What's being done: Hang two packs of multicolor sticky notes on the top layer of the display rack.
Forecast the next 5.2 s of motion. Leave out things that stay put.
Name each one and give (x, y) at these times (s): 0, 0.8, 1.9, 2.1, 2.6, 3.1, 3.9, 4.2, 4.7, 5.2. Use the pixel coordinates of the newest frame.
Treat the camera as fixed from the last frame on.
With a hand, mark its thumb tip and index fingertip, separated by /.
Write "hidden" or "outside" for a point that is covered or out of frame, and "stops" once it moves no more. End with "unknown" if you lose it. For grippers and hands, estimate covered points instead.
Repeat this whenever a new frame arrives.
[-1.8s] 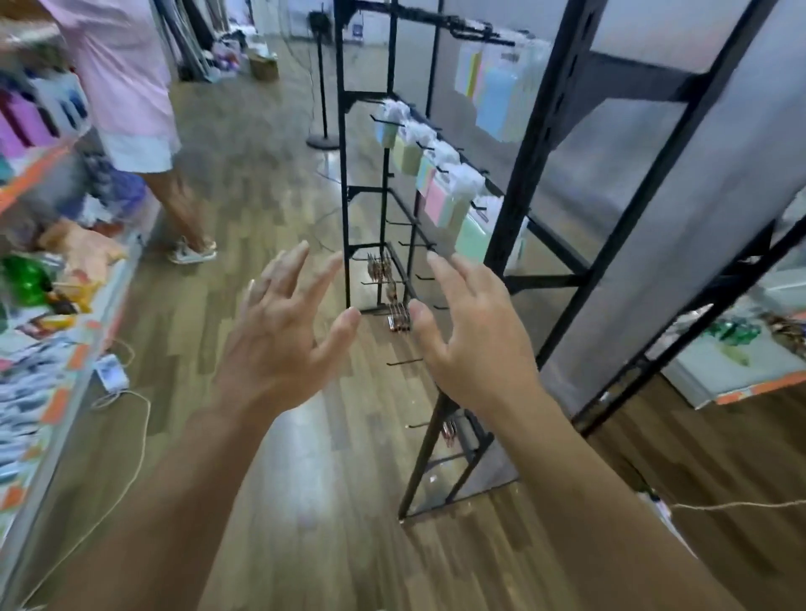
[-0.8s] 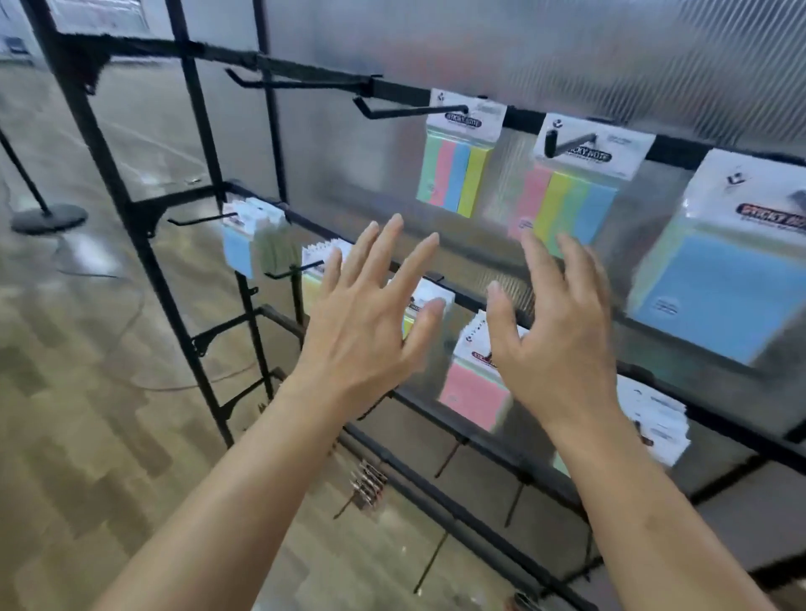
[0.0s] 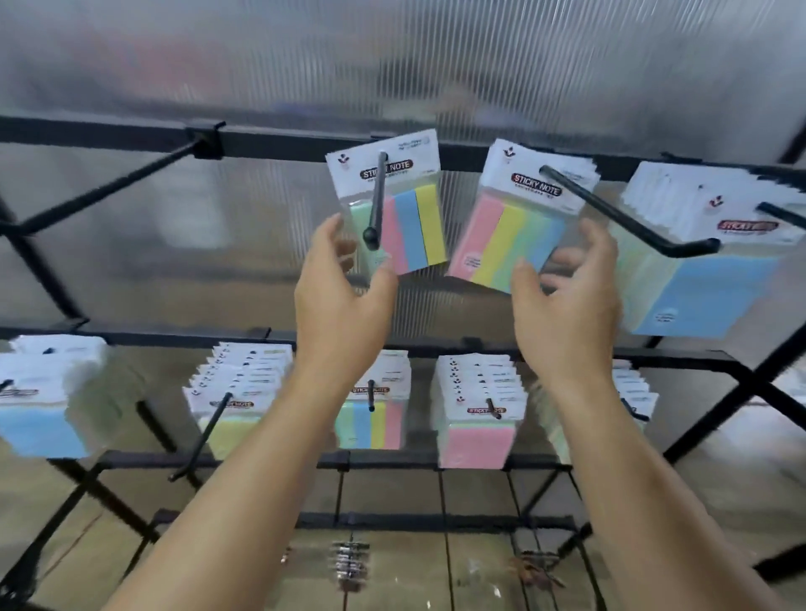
green-pink-blue-yellow sticky note pack: (392, 205) (372, 273) (805, 582) outside outside outside outside outside outside outside
pink-yellow-green-blue sticky note pack: (516, 224) (570, 289) outside outside outside outside outside outside outside outside
left hand: (390, 256)/(345, 210) (352, 255)/(360, 231) (765, 549)/(804, 548) outside outside outside outside outside outside outside
right hand: (519, 257)/(551, 244) (616, 271)/(630, 258) outside outside outside outside unknown

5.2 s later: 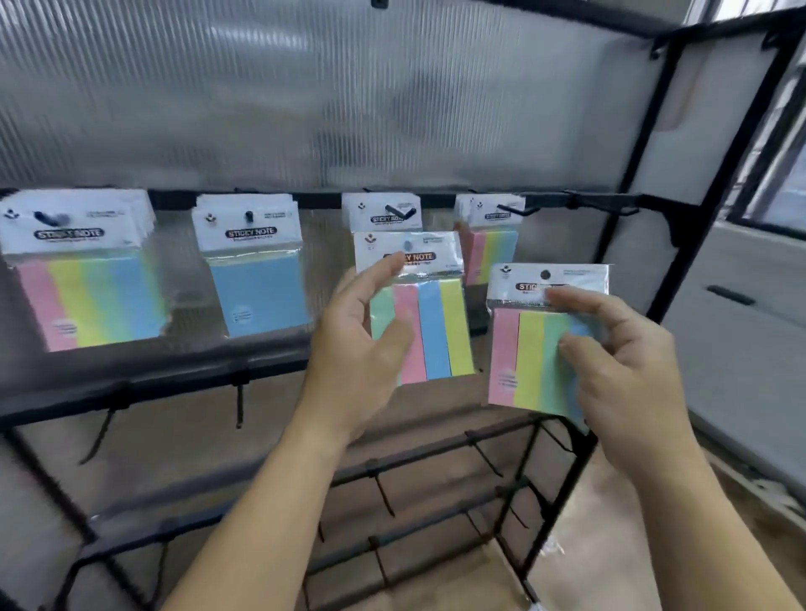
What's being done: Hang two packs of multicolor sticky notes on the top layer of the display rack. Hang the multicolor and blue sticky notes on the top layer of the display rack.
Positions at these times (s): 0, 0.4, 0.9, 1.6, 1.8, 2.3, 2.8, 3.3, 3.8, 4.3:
green-pink-blue-yellow sticky note pack: (417, 307) (427, 241) (438, 248) (437, 251) (433, 249) (415, 241) (414, 250) hidden hidden hidden
pink-yellow-green-blue sticky note pack: (545, 340) (528, 243) (528, 248) (527, 254) (514, 258) (498, 241) hidden hidden hidden hidden
left hand: (409, 311)/(409, 253) (414, 248)/(419, 194) (411, 261)/(421, 203) (402, 269)/(413, 210) (397, 267)/(409, 208) (398, 269)/(383, 216) (336, 427)/(269, 402) outside unknown
right hand: (568, 342)/(541, 295) (541, 238)/(535, 188) (533, 250)/(536, 208) (536, 249)/(540, 199) (530, 252)/(521, 210) (510, 251)/(525, 213) (371, 390)/(318, 354) outside unknown

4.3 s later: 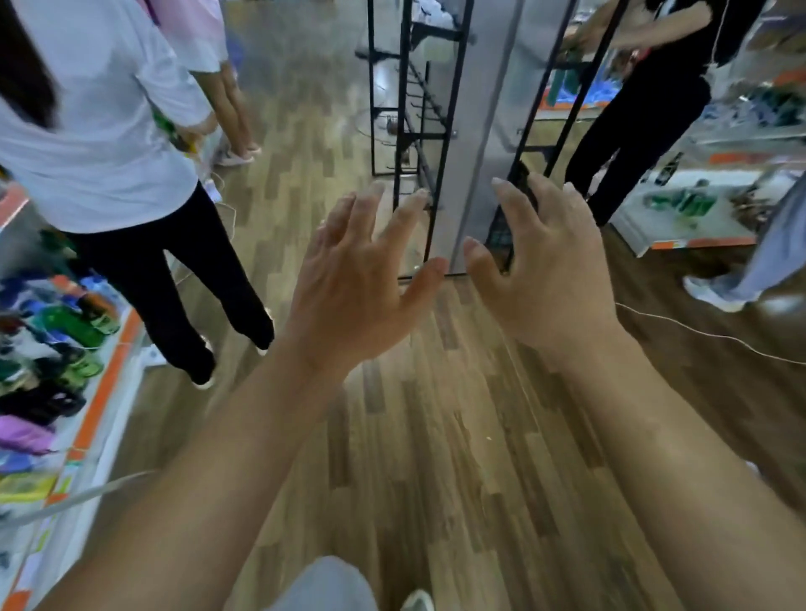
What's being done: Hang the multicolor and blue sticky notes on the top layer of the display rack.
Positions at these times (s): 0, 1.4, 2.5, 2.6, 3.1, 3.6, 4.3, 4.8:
pink-yellow-green-blue sticky note pack: hidden outside outside outside outside outside outside (370, 31)
blue sticky note pack: hidden outside outside outside outside outside outside (343, 30)
left hand: (437, 259)/(413, 194) outside outside outside outside outside outside (374, 36)/(374, 23)
right hand: (472, 239)/(504, 184) outside outside outside outside outside outside (338, 35)/(336, 21)

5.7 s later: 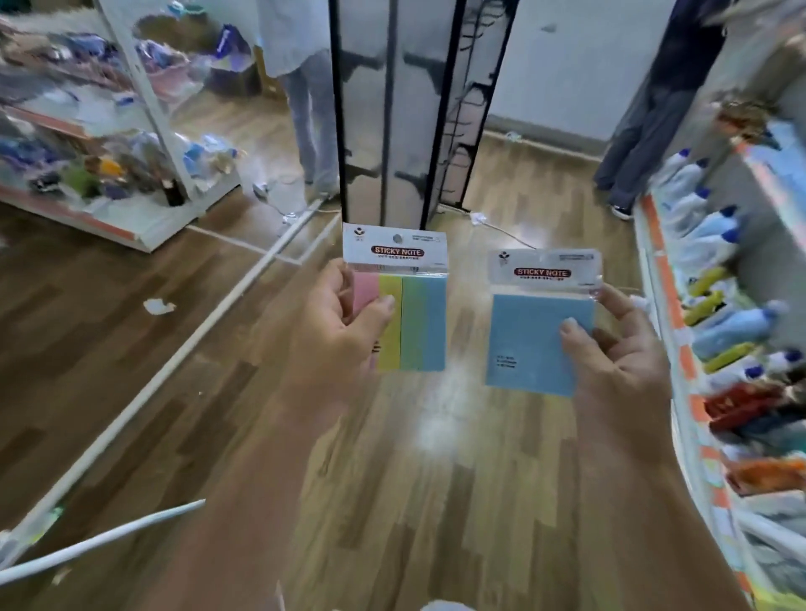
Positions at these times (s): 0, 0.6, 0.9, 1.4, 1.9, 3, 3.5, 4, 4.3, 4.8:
pink-yellow-green-blue sticky note pack: (397, 299) (547, 84) (540, 49) outside outside outside outside outside stops
blue sticky note pack: (542, 321) (639, 82) (611, 40) outside outside outside outside outside outside outside
left hand: (394, 293)/(391, 268) (551, 72)/(560, 53) (545, 36)/(550, 20) outside outside outside outside outside outside outside
right hand: (566, 321)/(587, 279) (651, 84)/(661, 61) (621, 38)/(628, 20) outside outside outside outside outside outside outside

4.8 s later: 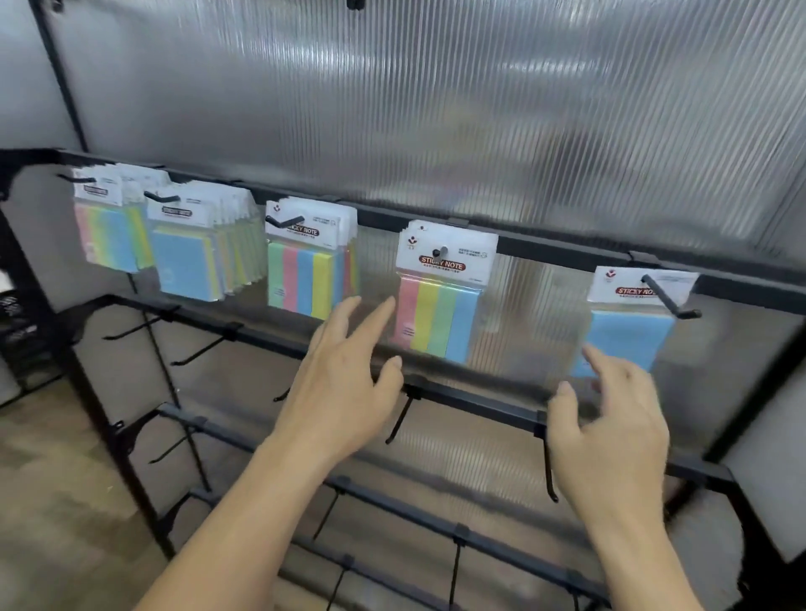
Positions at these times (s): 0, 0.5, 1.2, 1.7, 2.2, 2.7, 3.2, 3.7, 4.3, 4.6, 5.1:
left hand: (396, 351)/(392, 287) (116, 475)/(99, 408) outside outside outside outside outside outside outside outside outside
right hand: (566, 382)/(583, 345) (204, 433)/(212, 382) outside outside outside outside outside outside outside outside outside

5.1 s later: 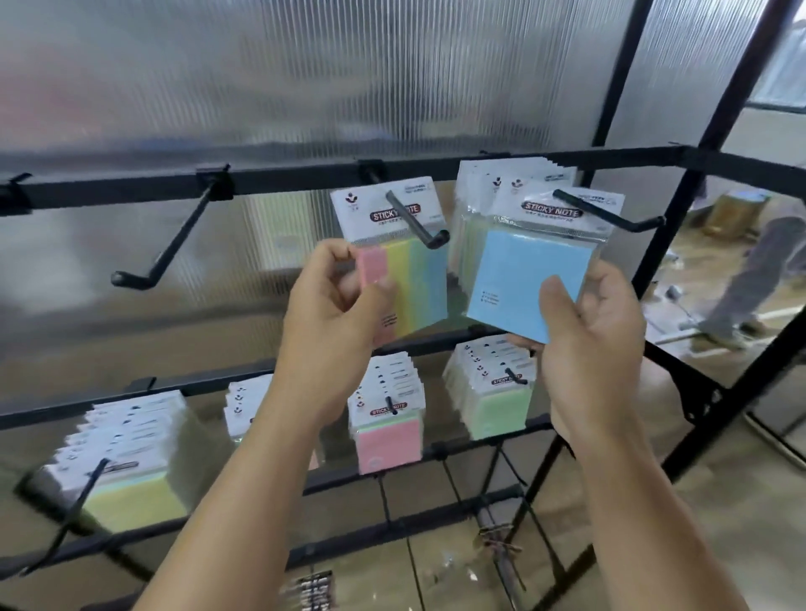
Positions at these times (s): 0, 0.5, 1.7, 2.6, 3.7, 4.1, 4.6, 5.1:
pink-yellow-green-blue sticky note pack: (397, 261) (471, 303) outside outside outside outside outside outside
blue sticky note pack: (538, 262) (673, 303) outside outside outside outside outside outside
left hand: (386, 276)/(387, 268) (435, 317)/(456, 263) outside outside outside outside outside outside
right hand: (550, 275)/(554, 261) (680, 326)/(703, 293) outside outside outside outside outside outside

